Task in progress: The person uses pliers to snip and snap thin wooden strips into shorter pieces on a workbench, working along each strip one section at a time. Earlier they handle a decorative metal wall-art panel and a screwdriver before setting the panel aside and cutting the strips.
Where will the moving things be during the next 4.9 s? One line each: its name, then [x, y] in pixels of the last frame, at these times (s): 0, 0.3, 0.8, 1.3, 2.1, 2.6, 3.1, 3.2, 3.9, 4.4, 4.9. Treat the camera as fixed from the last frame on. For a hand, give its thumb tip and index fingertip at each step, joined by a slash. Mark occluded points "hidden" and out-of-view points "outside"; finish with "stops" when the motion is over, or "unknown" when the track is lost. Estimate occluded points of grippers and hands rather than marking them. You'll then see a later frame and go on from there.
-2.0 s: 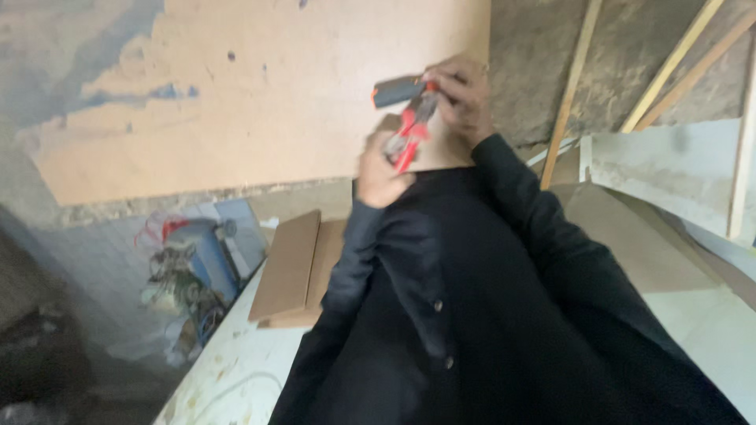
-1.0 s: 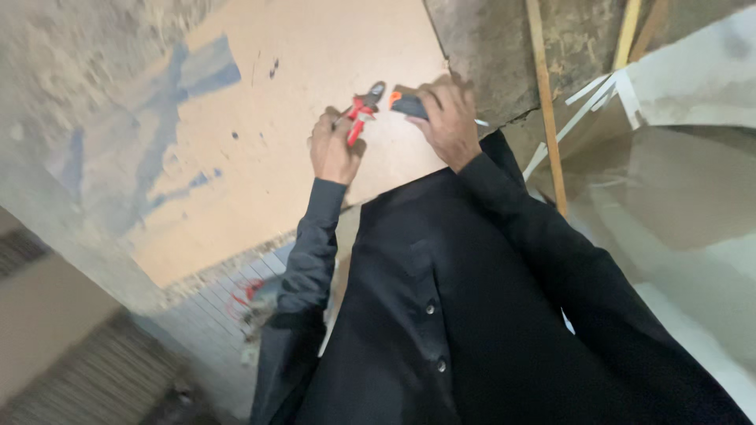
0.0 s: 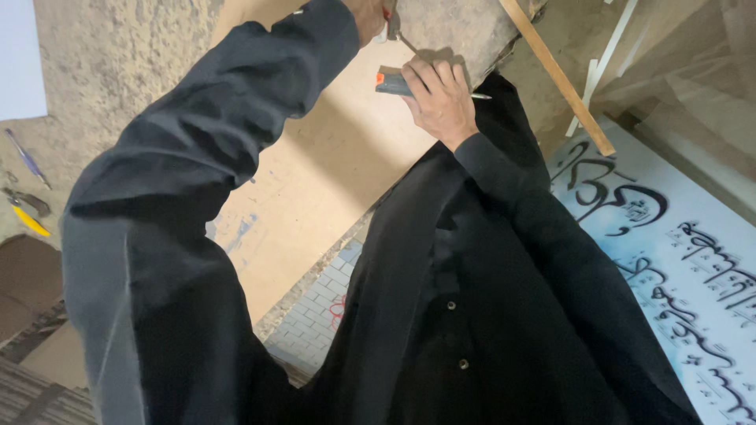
red-handled cutting pliers: [384, 21] [384, 20] [361, 41] [367, 29] [372, 42] [370, 27] [373, 25] [373, 26] [370, 32] [373, 36] [386, 48]
left hand: [376, 13]/[374, 12] [373, 21]/[364, 22] [345, 59]/[339, 57] [363, 33]/[363, 21] [371, 64]/[361, 52] [373, 36]/[369, 11] [374, 36]/[366, 22] [369, 36]/[364, 32] [364, 36]/[357, 21] [370, 52]/[360, 45] [375, 73]/[375, 76]

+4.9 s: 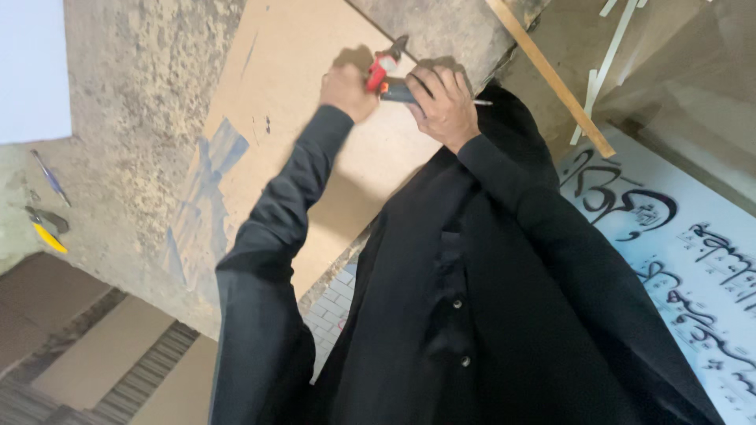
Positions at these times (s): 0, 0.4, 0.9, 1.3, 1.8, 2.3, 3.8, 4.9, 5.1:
red-handled cutting pliers: [383, 66] [367, 72] [465, 136] [444, 138] [423, 132] [374, 72] [350, 85] [360, 125] [363, 137]
black and orange screwdriver: [430, 96] [437, 84] [429, 28] outside outside [434, 34] [387, 92] [400, 104] [404, 103]
left hand: [373, 90]/[373, 92] [363, 109]/[373, 93] [453, 153]/[453, 142] [426, 170]/[433, 147] [414, 171]/[416, 148] [368, 86]/[360, 82] [354, 113]/[346, 98] [363, 161]/[357, 139] [366, 170]/[360, 148]
right hand: [409, 107]/[408, 79] [418, 90]/[426, 62] [395, 48]/[419, 20] [404, 9]/outside [406, 27]/[418, 15] [415, 54]/[424, 41] [385, 100]/[379, 86] [409, 133]/[385, 143] [413, 135]/[394, 142]

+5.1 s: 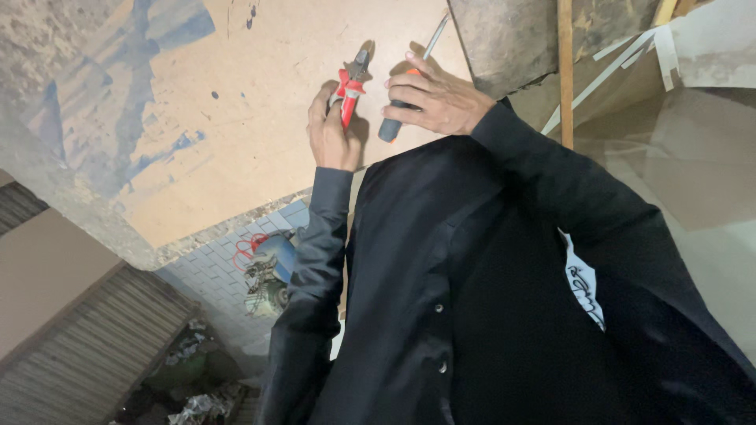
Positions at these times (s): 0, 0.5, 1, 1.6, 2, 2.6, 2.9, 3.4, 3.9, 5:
red-handled cutting pliers: [351, 87] [346, 119] [356, 151] [376, 159] [391, 176] [410, 181] [440, 193] [415, 224] [428, 219] [395, 1]
black and orange screwdriver: [413, 76] [417, 78] [421, 75] [431, 85] [433, 87] [437, 84] [442, 81] [437, 81] [435, 86] [426, 69]
left hand: [341, 125]/[344, 98] [339, 157]/[339, 128] [339, 181]/[331, 151] [358, 189]/[364, 140] [368, 199]/[379, 155] [387, 200]/[401, 162] [421, 192]/[432, 173] [389, 239]/[395, 222] [396, 225]/[408, 195] [365, 19]/[371, 3]
right hand: [407, 114]/[385, 112] [410, 109]/[390, 113] [414, 122]/[394, 113] [434, 137]/[408, 114] [438, 133]/[416, 114] [432, 123]/[423, 112] [433, 116]/[428, 110] [435, 117]/[425, 109] [433, 122]/[422, 111] [413, 112]/[408, 97]

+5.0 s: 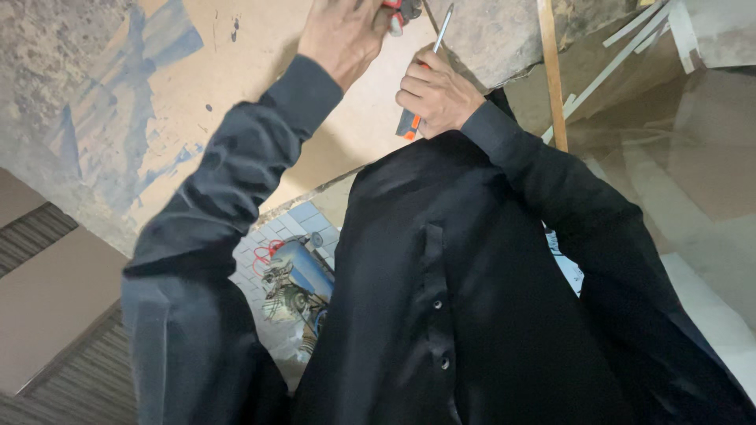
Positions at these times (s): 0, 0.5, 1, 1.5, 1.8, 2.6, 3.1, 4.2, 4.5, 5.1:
red-handled cutting pliers: [393, 12] [399, 10] [375, 10] [391, 20] [394, 40] [329, 83] stops
black and orange screwdriver: [426, 73] [429, 72] [429, 70] [430, 71] [430, 72] outside outside outside outside outside
left hand: [366, 32]/[371, 16] [379, 22]/[380, 18] [365, 42]/[362, 22] [376, 44]/[372, 37] [373, 49]/[369, 38] [333, 116]/[323, 101] [334, 121]/[322, 101] [332, 114]/[322, 95] stops
right hand: [417, 114]/[411, 101] [417, 115]/[411, 101] [419, 114]/[413, 100] [419, 115]/[412, 101] [421, 118]/[412, 102] [309, 2]/outside outside outside outside outside

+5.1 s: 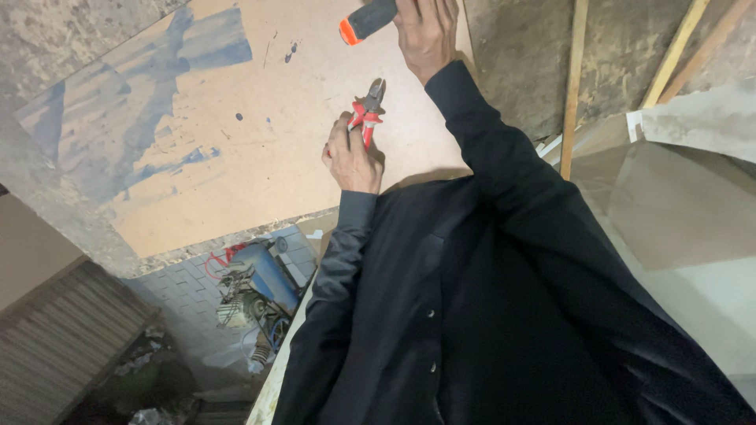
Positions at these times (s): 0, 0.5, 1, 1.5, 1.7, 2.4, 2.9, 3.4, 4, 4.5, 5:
red-handled cutting pliers: [365, 113] [365, 113] [80, 87] [336, 53] [130, 105] [233, 48] [122, 90] [308, 72] [225, 63] [303, 68] [341, 47]
black and orange screwdriver: [404, 6] outside outside outside outside outside outside outside outside outside outside
left hand: [362, 147]/[360, 127] [361, 146]/[357, 127] [187, 166]/[56, 123] [339, 91]/[287, 37] [277, 101]/[209, 77] [296, 88]/[250, 52] [259, 91]/[228, 73] [335, 90]/[312, 61] [293, 86]/[253, 57] [330, 75]/[304, 56] [369, 80]/[331, 41]

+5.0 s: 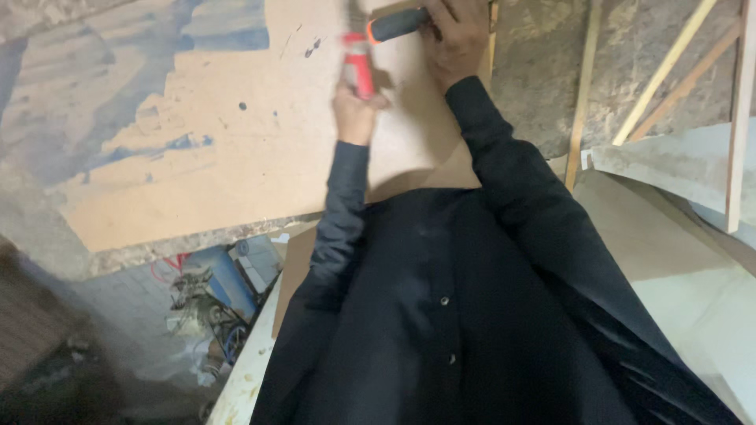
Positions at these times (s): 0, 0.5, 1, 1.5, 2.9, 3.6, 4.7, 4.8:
red-handled cutting pliers: [358, 54] [343, 53] [296, 120] [334, 131] [530, 175] [352, 148] [378, 159] [380, 161]
black and orange screwdriver: [431, 14] [436, 43] [402, 147] [402, 147] [402, 147] [402, 147] hidden hidden
short thin wooden strip: [491, 38] [491, 38] [491, 38] [528, 83] [565, 140] [450, 193] [413, 206] [413, 200]
left hand: [382, 89]/[348, 47] [376, 88]/[335, 52] [335, 135]/[297, 119] [356, 156]/[322, 135] [490, 181]/[518, 156] [360, 186]/[364, 164] [374, 198]/[375, 181] [377, 195]/[379, 185]
right hand: [423, 21]/outside [408, 28]/[400, 12] [465, 24]/outside [537, 0]/outside outside [470, 129]/[484, 121] [449, 152]/[459, 146] [450, 150]/[460, 144]

